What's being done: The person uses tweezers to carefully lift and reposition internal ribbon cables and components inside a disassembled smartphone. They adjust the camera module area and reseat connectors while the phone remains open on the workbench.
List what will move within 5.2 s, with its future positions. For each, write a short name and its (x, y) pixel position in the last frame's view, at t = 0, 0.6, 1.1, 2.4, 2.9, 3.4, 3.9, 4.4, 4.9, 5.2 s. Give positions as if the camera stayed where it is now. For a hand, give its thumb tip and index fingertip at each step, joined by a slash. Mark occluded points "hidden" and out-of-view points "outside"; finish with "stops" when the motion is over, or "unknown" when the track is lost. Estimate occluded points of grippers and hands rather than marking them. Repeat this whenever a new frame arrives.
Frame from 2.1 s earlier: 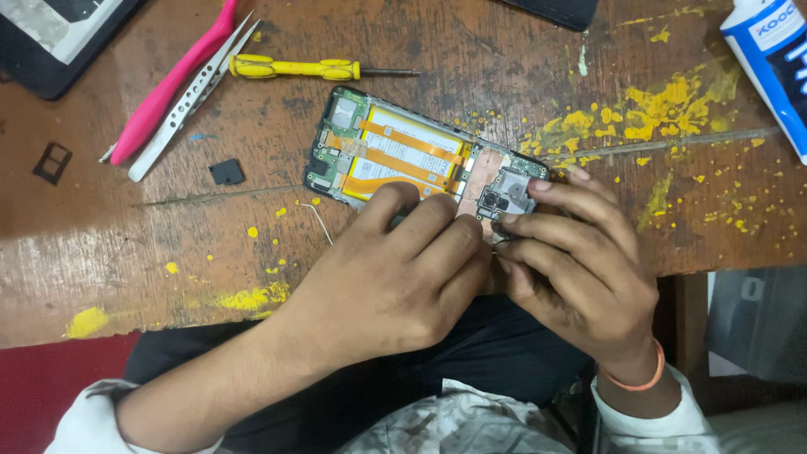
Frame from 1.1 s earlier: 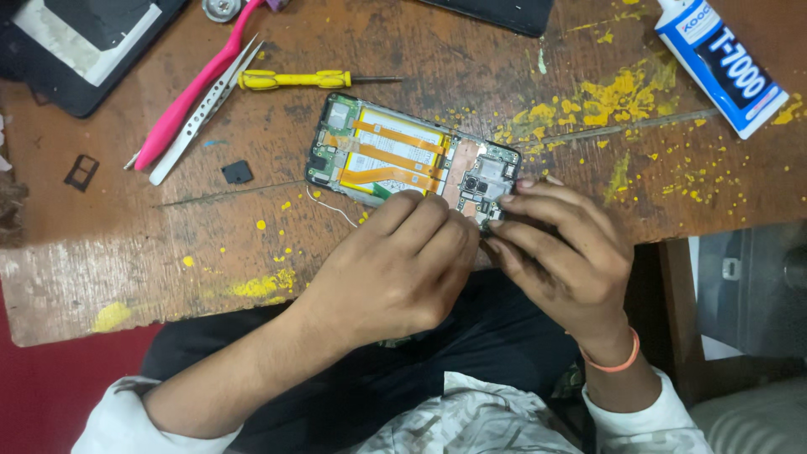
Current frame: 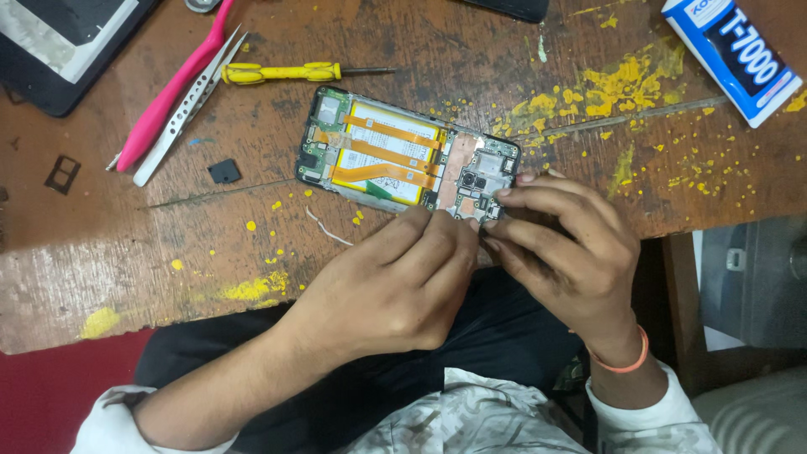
thin white antenna cable: (340, 240) (328, 243) (325, 241) (324, 244) (325, 243) (323, 239) stops
left hand: (439, 265)/(455, 222) (456, 260)/(457, 231) (458, 262)/(457, 240) (448, 262)/(455, 236) (454, 260)/(459, 230) (447, 266)/(455, 239) (451, 263)/(451, 246) (450, 263)/(452, 239) (450, 254)/(455, 229) (451, 263)/(454, 235)

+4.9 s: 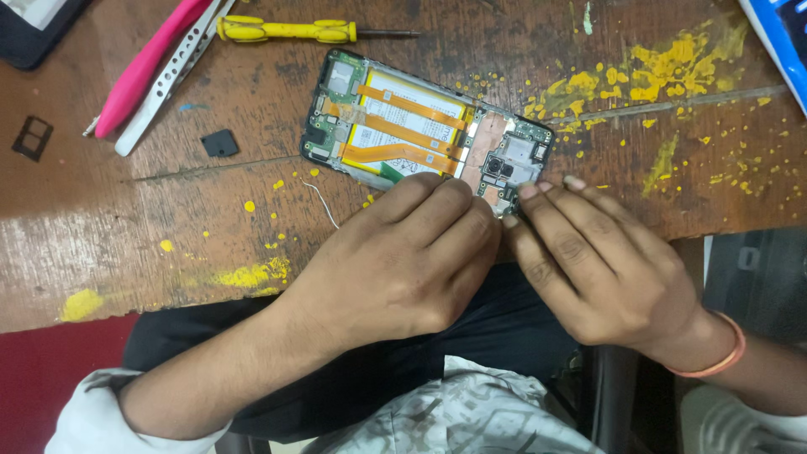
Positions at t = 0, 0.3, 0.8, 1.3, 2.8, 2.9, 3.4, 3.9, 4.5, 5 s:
opened smartphone: (426, 130) (424, 134) (426, 131) (429, 132) (455, 151) (457, 151) (457, 133) (451, 130) (449, 132) (436, 138)
thin white antenna cable: (333, 221) (331, 224) (335, 221) (341, 226) (426, 235) (429, 233) (440, 212) (425, 197) (429, 209) (411, 205)
left hand: (473, 247)/(479, 220) (474, 257)/(478, 227) (474, 254)/(479, 225) (480, 254)/(479, 232) (354, 267)/(356, 230) (347, 258)/(355, 228) (366, 248)/(358, 213) (361, 212)/(357, 187) (381, 216)/(361, 191) (509, 261)/(489, 193)
right hand: (526, 238)/(520, 214) (518, 234)/(511, 212) (524, 237)/(520, 212) (524, 235)/(517, 213) (514, 262)/(566, 148) (513, 257)/(563, 131) (543, 230)/(553, 94) (532, 202)/(542, 106) (526, 190)/(539, 98) (518, 196)/(519, 112)

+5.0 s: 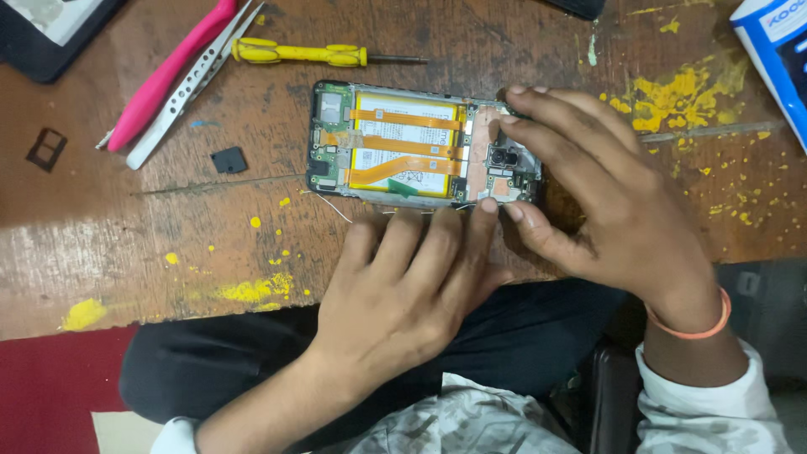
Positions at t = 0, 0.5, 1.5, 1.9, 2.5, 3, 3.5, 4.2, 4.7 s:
silver metal tweezers: (190, 88) (190, 88) (190, 88) (190, 88) (190, 88) (190, 88) (190, 88) (201, 26) (275, 289)
thin white antenna cable: (401, 212) (396, 213) (395, 214) (396, 213) (333, 216) (334, 216) (326, 212) stops
left hand: (497, 269)/(478, 202) (492, 273)/(474, 206) (483, 271)/(475, 211) (483, 269)/(474, 207) (483, 270)/(478, 205) (485, 272)/(475, 206) (475, 256)/(464, 207) (138, 104)/(140, 68) (346, 279)/(345, 176)
right hand: (507, 205)/(508, 123) (506, 217)/(512, 129) (519, 234)/(508, 212) (520, 234)/(506, 211) (520, 234)/(510, 212) (522, 236)/(511, 216) (526, 230)/(520, 217) (520, 227)/(523, 219) (526, 231)/(518, 215)

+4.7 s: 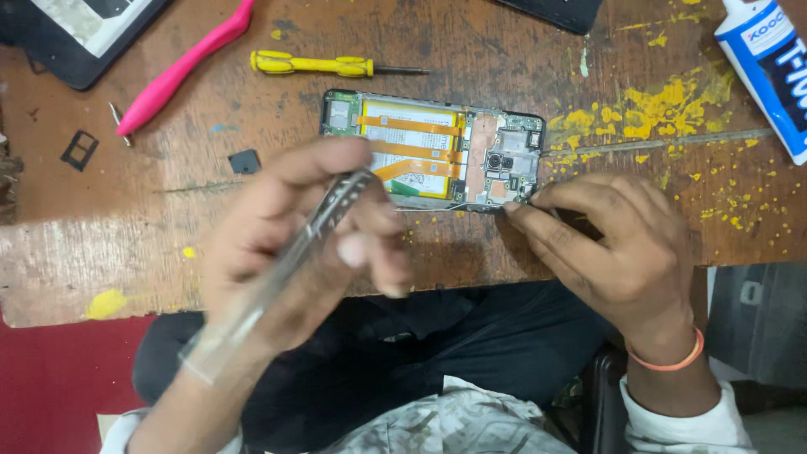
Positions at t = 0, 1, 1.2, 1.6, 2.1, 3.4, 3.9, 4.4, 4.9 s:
silver metal tweezers: (288, 265) (420, 287) (419, 287) (420, 288) (426, 296) (422, 293) (419, 293) (421, 292) (385, 281)
left hand: (352, 261)/(354, 168) (464, 269)/(457, 245) (462, 269)/(455, 245) (462, 267)/(455, 246) (461, 272)/(460, 247) (460, 269)/(453, 251) (462, 269)/(455, 248) (459, 270)/(454, 250) (438, 258)/(423, 239)
right hand: (527, 228)/(518, 211) (515, 224)/(511, 212) (516, 226)/(511, 213) (517, 225)/(505, 211) (519, 226)/(499, 211) (523, 233)/(497, 210) (515, 228)/(495, 213) (517, 231)/(495, 210) (518, 225)/(511, 211)

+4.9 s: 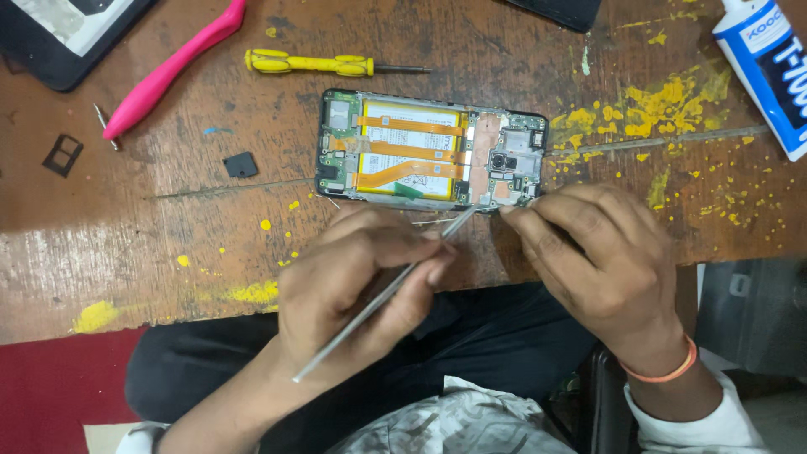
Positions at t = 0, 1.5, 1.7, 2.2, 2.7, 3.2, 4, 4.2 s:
silver metal tweezers: (388, 291) (447, 273) (449, 273) (449, 323) (446, 316) stops
thin white antenna cable: (426, 222) (338, 219) (338, 220) (397, 222) stops
left hand: (444, 266)/(428, 247) (454, 283)/(473, 234) (454, 282)/(474, 232) (468, 292)/(473, 256) (466, 291)/(473, 254) (461, 290)/(474, 255) (462, 287)/(474, 253) (463, 284)/(473, 252)
right hand: (522, 227)/(516, 214) (511, 231)/(501, 212) (512, 234)/(502, 212) (517, 227)/(517, 206) (508, 234)/(504, 208) stops

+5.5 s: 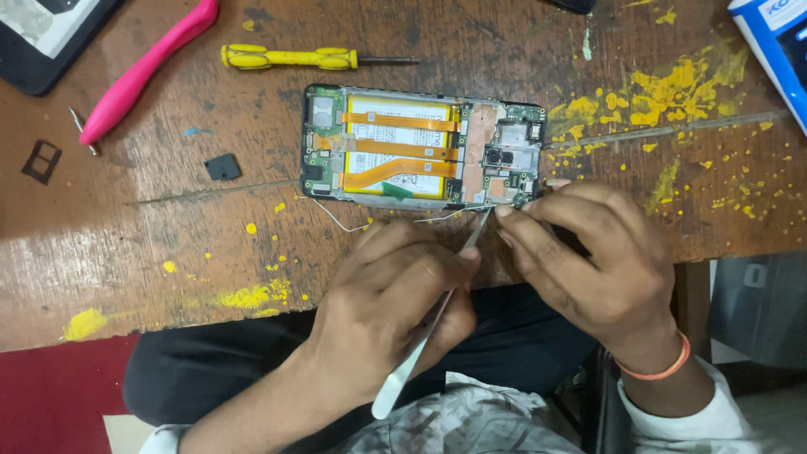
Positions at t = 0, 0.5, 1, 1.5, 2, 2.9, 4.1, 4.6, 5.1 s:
opened smartphone: (422, 148) (424, 147) (435, 157) (432, 163) (434, 158) stops
silver metal tweezers: (434, 318) (439, 315) (432, 330) (453, 323) (443, 325) (502, 241) (449, 341) (432, 333) (440, 345)
thin white antenna cable: (422, 221) (422, 220) (446, 229) (482, 222) (479, 222) (481, 220) (477, 221) (468, 227) (459, 231)
left hand: (459, 287)/(464, 268) (463, 295)/(472, 261) (476, 289)/(473, 268) (490, 279)/(498, 250) (486, 272)/(489, 253) (487, 304)/(497, 261) (484, 312)/(493, 256) (477, 279)/(481, 266) (480, 279)/(475, 274)
right hand: (509, 232)/(506, 209) (511, 228)/(509, 208) (518, 252)/(543, 157) (511, 236)/(522, 153) (510, 230)/(520, 156) (518, 223)/(520, 157) (518, 226)/(521, 157) (522, 223)/(524, 156) (517, 225)/(528, 164)

